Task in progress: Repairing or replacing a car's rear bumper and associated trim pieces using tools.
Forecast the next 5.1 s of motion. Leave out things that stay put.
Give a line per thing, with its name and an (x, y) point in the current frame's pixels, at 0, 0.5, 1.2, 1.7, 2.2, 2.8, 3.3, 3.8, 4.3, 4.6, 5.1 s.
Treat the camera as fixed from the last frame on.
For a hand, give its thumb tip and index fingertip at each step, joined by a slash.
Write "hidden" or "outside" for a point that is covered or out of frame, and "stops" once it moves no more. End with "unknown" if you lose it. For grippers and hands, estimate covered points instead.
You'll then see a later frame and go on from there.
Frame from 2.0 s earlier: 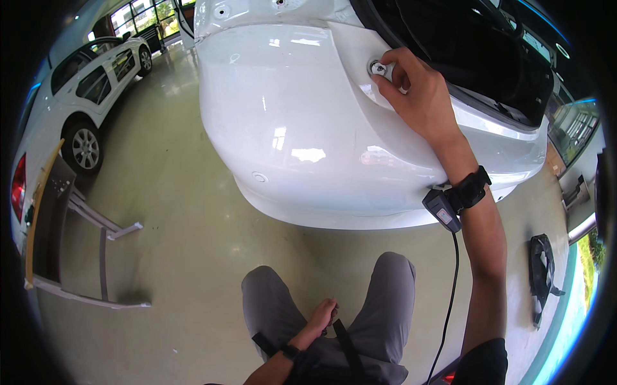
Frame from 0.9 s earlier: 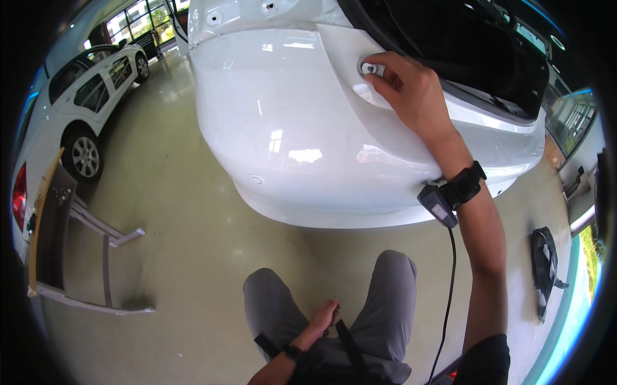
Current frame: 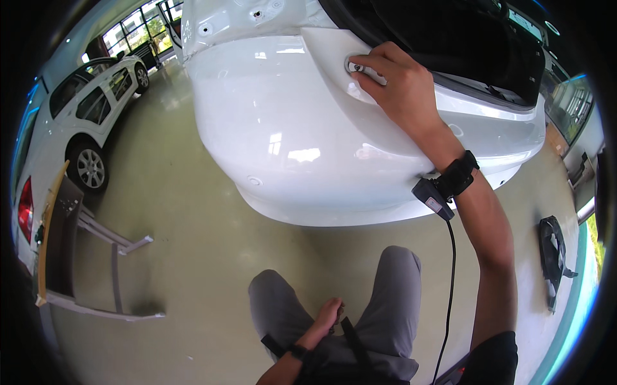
chrome ratchet wrench with black handle: hidden (326, 322) (375, 278) (409, 158) (396, 135) (392, 129) (424, 134) (425, 118) (431, 125) (435, 119) (438, 118)
left hand: (339, 297)/(344, 304) (331, 289)/(334, 301) (370, 190)/(393, 208) (353, 105)/(351, 101) (345, 118)/(345, 116) (346, 117)/(347, 114) (350, 121)/(351, 119) (350, 121)/(349, 120) stops
right hand: (366, 74)/(362, 63) (380, 138)/(379, 121) (361, 288)/(375, 269) (395, 156)/(417, 155) (384, 136)/(408, 132) (389, 135)/(396, 113) (442, 150)/(427, 102) (443, 133)/(434, 83) (444, 146)/(441, 87) (438, 154)/(434, 83) (411, 113)/(434, 100)

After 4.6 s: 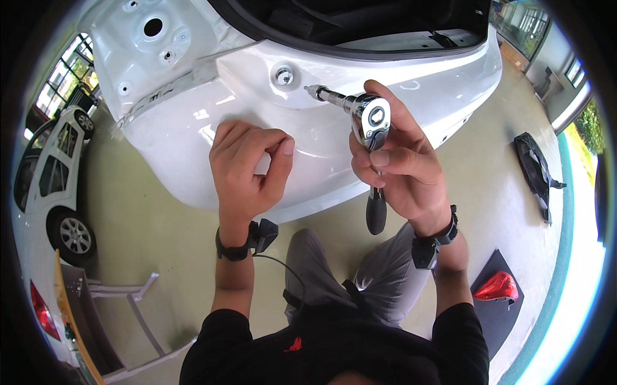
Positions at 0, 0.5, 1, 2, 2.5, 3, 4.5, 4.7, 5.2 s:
chrome ratchet wrench with black handle: (372, 125) (377, 115) (354, 120) (349, 116) (350, 108) (347, 112) (338, 141) (338, 136) (322, 136)
left hand: (288, 137)/(284, 141) (292, 140)/(287, 145) (290, 141)/(285, 146) (291, 142)/(288, 143) (293, 141)/(288, 148) (291, 140)/(284, 147) (280, 153)/(276, 153) (279, 156)/(276, 156) (275, 157)/(272, 155)
right hand: (381, 163)/(366, 81) (348, 115)/(370, 98) (331, 109)/(351, 101) (320, 122)/(321, 114) (327, 127)/(324, 117) (326, 124)/(321, 110) (315, 145)/(321, 127) (314, 151)/(323, 136) (284, 144)/(314, 129)

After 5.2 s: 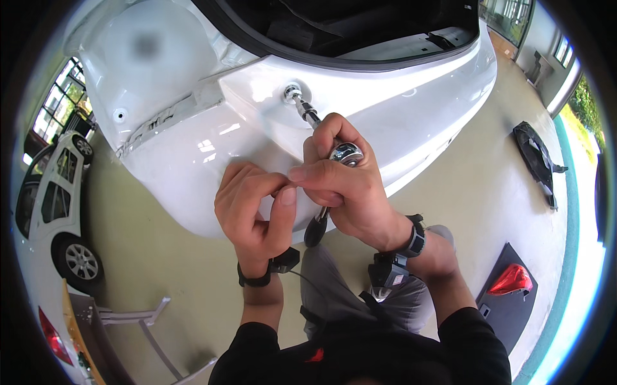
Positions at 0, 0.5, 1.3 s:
chrome ratchet wrench with black handle: (341, 160) (330, 162) (280, 174)
left hand: (291, 184)/(287, 182) (310, 238)/(296, 234) (91, 282)/(129, 232)
right hand: (302, 171)/(331, 152) (292, 176)/(320, 153) (325, 115)/(327, 123)

